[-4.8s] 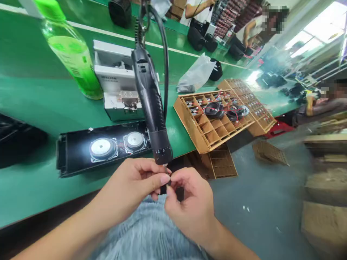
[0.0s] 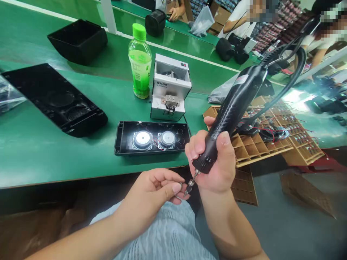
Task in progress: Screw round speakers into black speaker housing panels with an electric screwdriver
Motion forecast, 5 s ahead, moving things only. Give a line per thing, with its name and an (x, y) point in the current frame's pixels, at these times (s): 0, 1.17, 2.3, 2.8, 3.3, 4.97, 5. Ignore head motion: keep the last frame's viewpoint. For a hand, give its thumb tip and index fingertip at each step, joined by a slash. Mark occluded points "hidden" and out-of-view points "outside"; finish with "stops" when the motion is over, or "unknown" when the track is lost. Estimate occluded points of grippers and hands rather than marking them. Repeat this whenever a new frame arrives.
black electric screwdriver: (230, 116) (248, 118) hidden (190, 116) stops
orange and blue tape dispenser: hidden hidden hidden outside (90, 195) (145, 183) (144, 185)
left hand: (187, 184)/(185, 184) (177, 185)/(176, 177) unknown

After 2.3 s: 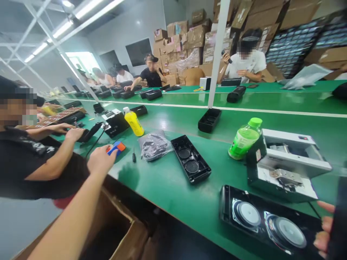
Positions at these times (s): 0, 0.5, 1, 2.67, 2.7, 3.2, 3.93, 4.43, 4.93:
orange and blue tape dispenser: (115, 149) (146, 178) (226, 256) outside outside outside outside (195, 241) (107, 159)
strip of clear tape: hidden hidden hidden hidden hidden hidden (183, 240) (146, 217) hidden

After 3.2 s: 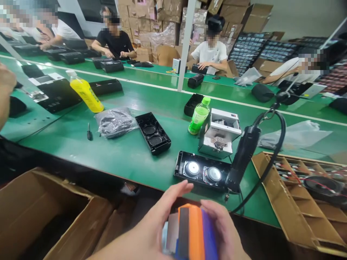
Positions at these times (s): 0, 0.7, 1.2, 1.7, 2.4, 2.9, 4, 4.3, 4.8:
black electric screwdriver: (243, 159) (243, 159) (243, 159) (243, 159) (243, 159) (243, 159) (248, 148) stops
orange and blue tape dispenser: (190, 233) (177, 210) (147, 191) (44, 135) (59, 121) hidden hidden hidden hidden
strip of clear tape: hidden (138, 194) (99, 182) hidden hidden hidden (231, 202) (227, 198) (227, 197)
left hand: outside/(182, 189) (130, 177)/(126, 198) (78, 168)/(78, 187) unknown
right hand: (193, 257)/(203, 206) (185, 228)/(174, 206) (162, 205)/(145, 185) (43, 147)/(46, 131) (54, 205)/(58, 192) (225, 234)/(229, 234) (237, 199)/(243, 205) (231, 197)/(238, 202) (230, 196)/(236, 201)

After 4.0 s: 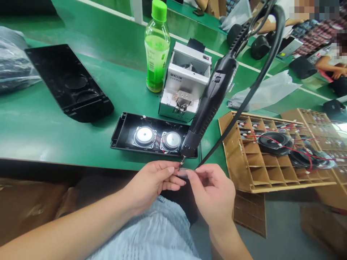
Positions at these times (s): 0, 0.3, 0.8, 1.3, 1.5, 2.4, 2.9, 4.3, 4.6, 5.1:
black electric screwdriver: (210, 105) (209, 104) (208, 103) (207, 106) (208, 107) (194, 111) (183, 116) (166, 114) (158, 115) (154, 101)
strip of clear tape: (183, 173) (180, 170) (180, 169) (179, 176) (180, 180) (174, 191) (160, 185) (144, 191) (142, 191) (140, 193)
left hand: (179, 169)/(183, 168) (181, 169)/(183, 168) (182, 165)/(184, 172) (178, 172)/(176, 181) (178, 177)/(173, 187) (166, 193)/(164, 204) (163, 196)/(163, 209) (140, 197)/(140, 204) (137, 229)/(148, 218) (136, 186)/(141, 189)
right hand: (189, 170)/(195, 175) (184, 168)/(190, 172) (183, 167)/(189, 171) (183, 173)/(188, 173) (187, 175)/(189, 175) (193, 194)/(193, 191) (163, 190)/(160, 189) (146, 184)/(146, 182) (138, 179)/(139, 181) (146, 179)/(138, 197)

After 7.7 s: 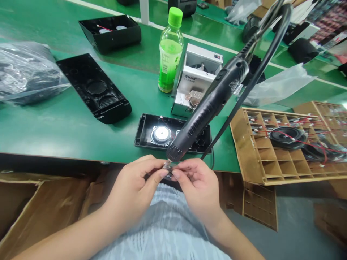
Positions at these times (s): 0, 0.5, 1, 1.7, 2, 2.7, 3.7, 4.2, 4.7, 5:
black electric screwdriver: (208, 108) (203, 108) (197, 112) (209, 123) (221, 112) (247, 117) (298, 109) (288, 113) (301, 130) (302, 117)
strip of clear tape: (169, 170) (169, 167) (170, 172) (176, 190) (172, 178) hidden hidden (192, 148) (201, 150) (204, 152)
left hand: (167, 169)/(172, 175) (169, 172)/(168, 167) (174, 177)/(170, 174) (181, 184)/(176, 188) (164, 180)/(170, 183) (167, 175)/(172, 160) unknown
right hand: (175, 170)/(177, 171) (172, 167)/(174, 169) (187, 159)/(185, 147) (198, 128)/(185, 127) (221, 109)/(199, 103) (270, 107)/(227, 97) outside/(294, 75) outside/(300, 68) unknown

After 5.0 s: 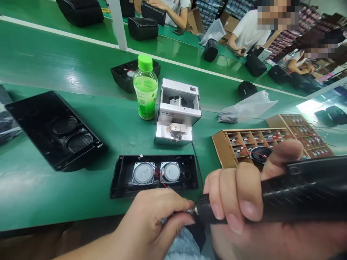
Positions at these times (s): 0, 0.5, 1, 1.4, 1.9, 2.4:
black electric screwdriver: (279, 199) (272, 196) (231, 85) (217, 91) (213, 91) (212, 91)
left hand: (191, 215)/(196, 214) (175, 201)/(187, 189) (140, 189)/(140, 170) (137, 189)/(136, 171) stops

